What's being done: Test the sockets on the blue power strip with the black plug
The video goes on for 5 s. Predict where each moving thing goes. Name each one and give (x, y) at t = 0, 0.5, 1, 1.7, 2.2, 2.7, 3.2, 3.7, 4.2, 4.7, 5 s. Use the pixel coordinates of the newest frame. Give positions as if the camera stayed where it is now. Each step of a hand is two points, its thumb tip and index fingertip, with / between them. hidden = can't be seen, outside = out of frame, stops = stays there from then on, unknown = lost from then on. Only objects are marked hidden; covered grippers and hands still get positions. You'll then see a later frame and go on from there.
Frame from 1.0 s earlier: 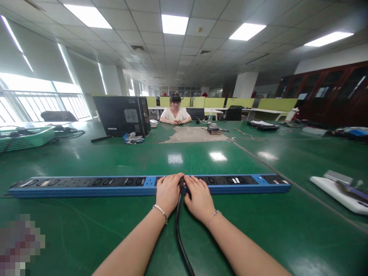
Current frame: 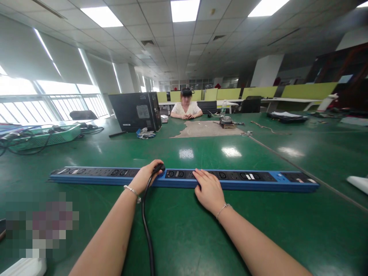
black plug with cord: (159, 168) (159, 171) (160, 173) (122, 167) (128, 172) (128, 174) (123, 166) (158, 170) (160, 173) (155, 161) (188, 168)
left hand: (162, 171)/(162, 165) (162, 174)/(163, 169) (163, 175)/(162, 169) (127, 168)/(124, 163) (133, 173)/(132, 167) (133, 175)/(133, 168) (125, 168)/(123, 162) (161, 172)/(162, 165) (162, 175)/(163, 169) (158, 165)/(157, 158) (190, 172)/(191, 166)

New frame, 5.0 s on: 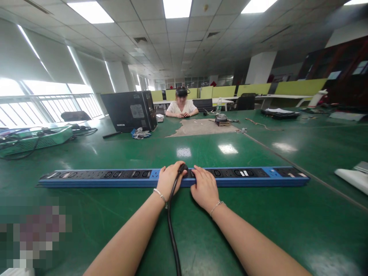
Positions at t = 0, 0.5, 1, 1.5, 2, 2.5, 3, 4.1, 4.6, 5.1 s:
black plug with cord: (183, 168) (183, 169) (188, 173) (185, 177) (185, 174) (208, 163) (231, 168) (232, 172) (269, 165) (266, 169)
left hand: (185, 172)/(186, 166) (184, 171)/(185, 165) (188, 175)/(188, 168) (182, 179)/(185, 168) (180, 175)/(182, 169) (190, 183)/(182, 169) stops
right hand: (197, 183)/(192, 171) (198, 185)/(192, 172) (198, 184)/(192, 170) (186, 181)/(182, 168) (183, 174)/(181, 169) (206, 163)/(205, 158) (229, 167)/(227, 163) (226, 171)/(227, 165) (269, 164)/(263, 162) (261, 166)/(257, 165)

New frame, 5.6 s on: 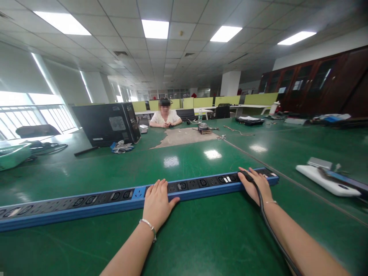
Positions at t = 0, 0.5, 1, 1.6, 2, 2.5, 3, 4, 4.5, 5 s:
black plug with cord: (246, 175) (245, 173) (258, 169) (255, 172) (254, 172) (255, 172) (252, 173) (246, 175) (218, 174) (217, 176)
right hand: (240, 174)/(239, 169) (241, 172)/(238, 170) (260, 167)/(254, 166) (249, 171)/(247, 168) stops

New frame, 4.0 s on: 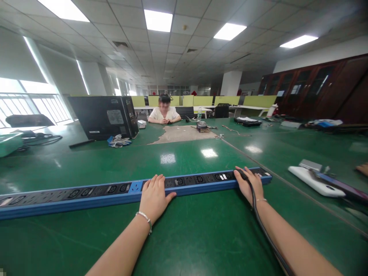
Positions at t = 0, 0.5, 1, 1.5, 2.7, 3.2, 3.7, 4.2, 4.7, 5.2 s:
black plug with cord: (241, 173) (215, 171) (214, 173) (212, 176) (169, 178) (169, 183) (171, 184) (140, 172) (132, 183) (136, 186)
left hand: (173, 192)/(166, 178) (173, 192)/(166, 178) (174, 192)/(166, 178) (173, 192)/(166, 178) (164, 185)/(164, 174) (166, 186)/(171, 174) (170, 184)/(173, 177) (143, 175)/(142, 167) (135, 185)/(136, 177) (140, 188)/(139, 180)
right hand: (237, 171)/(236, 168) (215, 169)/(212, 167) (210, 172)/(208, 171) (207, 176)/(209, 170) (166, 175)/(167, 176) (169, 188)/(171, 174) (179, 196)/(173, 178) stops

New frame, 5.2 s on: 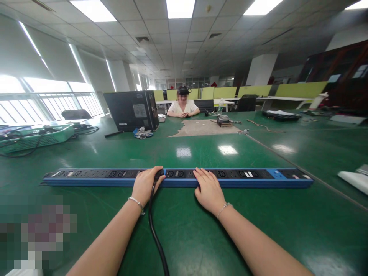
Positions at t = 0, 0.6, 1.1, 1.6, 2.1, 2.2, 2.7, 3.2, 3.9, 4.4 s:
black plug with cord: (159, 173) (125, 166) (126, 170) (127, 174) (116, 163) (129, 163) (158, 172) (158, 173) (182, 167) (187, 169)
left hand: (163, 176)/(162, 169) (131, 166)/(127, 161) (129, 172)/(128, 166) (131, 175)/(131, 168) (124, 166)/(120, 159) (134, 165)/(130, 158) (160, 174)/(161, 167) (161, 176)/(161, 169) (185, 171)/(183, 163) (190, 171)/(189, 165)
right hand: (200, 187)/(193, 172) (199, 186)/(193, 172) (199, 186)/(193, 172) (199, 186)/(193, 172) (198, 185)/(193, 172) (198, 185)/(193, 172) (198, 184)/(193, 172) (203, 184)/(204, 169) stops

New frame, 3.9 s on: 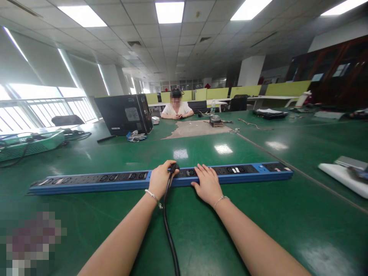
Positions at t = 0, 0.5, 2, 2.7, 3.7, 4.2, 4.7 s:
black plug with cord: (174, 167) (179, 169) (182, 172) (225, 165) (224, 170) (263, 162) (256, 166)
left hand: (177, 171)/(175, 164) (182, 171)/(181, 165) (178, 178)/(178, 170) (185, 182)/(178, 169) stops
right hand: (194, 182)/(195, 168) (193, 182)/(194, 168) (180, 171)/(178, 165) (224, 163)/(221, 162) (219, 169)/(220, 164) (264, 160)/(260, 160) (253, 164)/(250, 163)

